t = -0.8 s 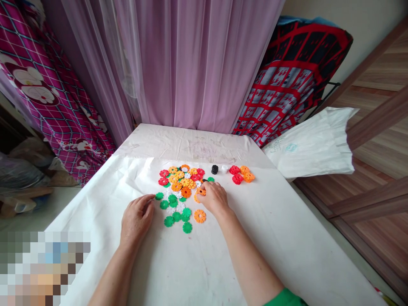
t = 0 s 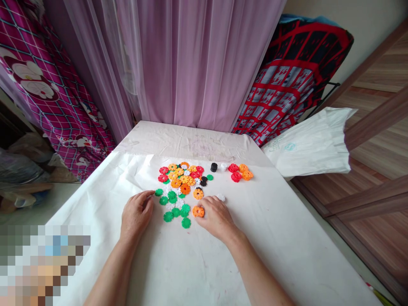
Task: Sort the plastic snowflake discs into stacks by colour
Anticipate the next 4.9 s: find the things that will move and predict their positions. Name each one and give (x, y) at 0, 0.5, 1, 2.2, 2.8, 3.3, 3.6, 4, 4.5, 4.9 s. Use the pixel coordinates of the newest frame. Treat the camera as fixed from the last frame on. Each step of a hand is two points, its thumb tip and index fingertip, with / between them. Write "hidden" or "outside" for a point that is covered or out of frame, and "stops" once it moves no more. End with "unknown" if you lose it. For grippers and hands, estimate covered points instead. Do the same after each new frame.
orange snowflake disc: (198, 194) (197, 193) (199, 209) (204, 213) (204, 213) hidden hidden hidden hidden hidden
dark orange snowflake disc: (185, 189) (185, 189) (185, 189) (185, 190) (186, 187) (205, 210) (203, 213) stops
right hand: (198, 213)/(198, 209) (195, 195)/(200, 191) (199, 213)/(198, 209) (188, 193)/(182, 189) (187, 192)/(183, 186) (207, 214)/(201, 208) (203, 218)/(198, 209) (203, 218)/(198, 210) (176, 189)/(174, 183) (175, 191)/(172, 180)

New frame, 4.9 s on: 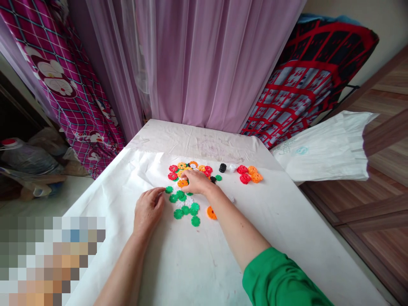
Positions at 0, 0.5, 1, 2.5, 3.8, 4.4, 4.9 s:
orange snowflake disc: (183, 183) (214, 209) stops
left hand: (161, 194)/(166, 191) (161, 194)/(165, 190) (172, 199)/(167, 187) (181, 232)/(176, 212) (198, 191)/(199, 179) (171, 191)/(173, 186) (164, 193)/(169, 187)
right hand: (185, 189)/(182, 179) (219, 215)/(214, 203) (223, 214)/(218, 208) (238, 211)/(233, 207) (238, 215)/(234, 216) (233, 207)/(227, 204) (212, 196)/(211, 193)

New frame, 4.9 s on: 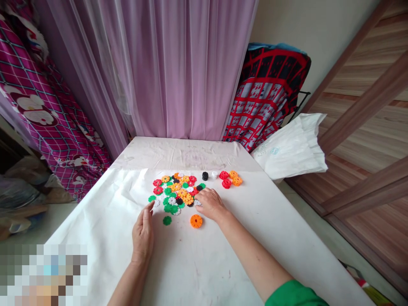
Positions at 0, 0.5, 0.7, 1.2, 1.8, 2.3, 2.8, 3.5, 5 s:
white snowflake disc: (198, 203) (219, 202) (214, 204) (212, 205) (212, 205) hidden hidden hidden hidden
white snowflake disc: hidden hidden hidden hidden hidden (190, 189) (216, 200) (212, 206) (213, 204)
right hand: (197, 206)/(196, 203) (219, 203)/(216, 199) (215, 206)/(212, 202) (216, 211)/(207, 201) (209, 199)/(204, 194) (190, 192)/(189, 188) (214, 202)/(212, 197) (210, 197)/(206, 197) (215, 206)/(212, 201)

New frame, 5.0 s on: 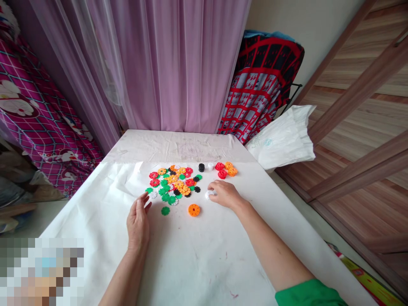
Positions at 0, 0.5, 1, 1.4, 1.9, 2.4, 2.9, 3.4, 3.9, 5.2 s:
stack of white snowflake discs: (208, 196) (208, 196) (208, 196) (208, 196) (209, 195) (209, 195) (209, 194) (211, 180) (212, 176) hidden
right hand: (211, 195)/(208, 191) (186, 201)/(185, 199) (171, 204)/(172, 198) (175, 206)/(173, 198) (192, 200)/(189, 189) (213, 194)/(210, 189) (210, 200)/(206, 188) (211, 184)/(214, 176) (211, 180)/(216, 178) (197, 182)/(195, 181)

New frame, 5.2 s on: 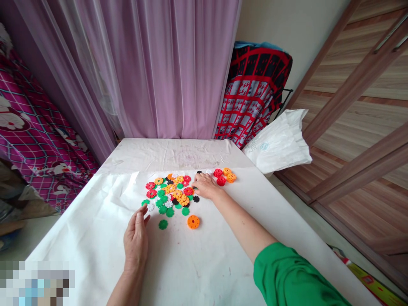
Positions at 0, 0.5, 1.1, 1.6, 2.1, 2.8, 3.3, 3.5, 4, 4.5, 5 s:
black snowflake disc: (194, 187) (201, 184) (200, 170) (199, 172) (199, 172) hidden hidden hidden hidden hidden hidden
black snowflake disc: (196, 199) (196, 199) (196, 199) (196, 199) (197, 197) (198, 172) stops
red snowflake disc: (188, 191) (188, 191) (188, 191) (188, 191) (188, 191) (188, 191) (188, 191) (188, 191) (188, 191) (192, 188) (203, 208)
right hand: (195, 191)/(193, 190) (204, 183)/(200, 182) (203, 172)/(201, 171) (203, 180)/(201, 182) (197, 197)/(197, 193) (199, 176)/(194, 169) (197, 177)/(192, 175) (190, 191)/(186, 189) (188, 196)/(184, 188) (192, 195)/(189, 185) (200, 198)/(193, 197)

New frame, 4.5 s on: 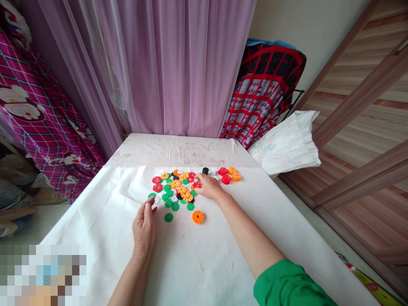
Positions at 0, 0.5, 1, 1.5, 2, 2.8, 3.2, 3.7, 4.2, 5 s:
red snowflake disc: (197, 184) (207, 205) stops
orange snowflake disc: hidden (195, 187) (194, 187) (198, 213) (198, 217) stops
red snowflake disc: hidden hidden hidden hidden hidden hidden hidden hidden (180, 190) (207, 203)
right hand: (197, 191)/(194, 181) (205, 194)/(198, 193) (195, 191)/(191, 186) (201, 219)/(194, 211) (200, 223)/(191, 216) (189, 202)/(184, 200) (181, 193)/(180, 193) (174, 198)/(175, 194) (183, 189)/(180, 189) (211, 203)/(210, 201)

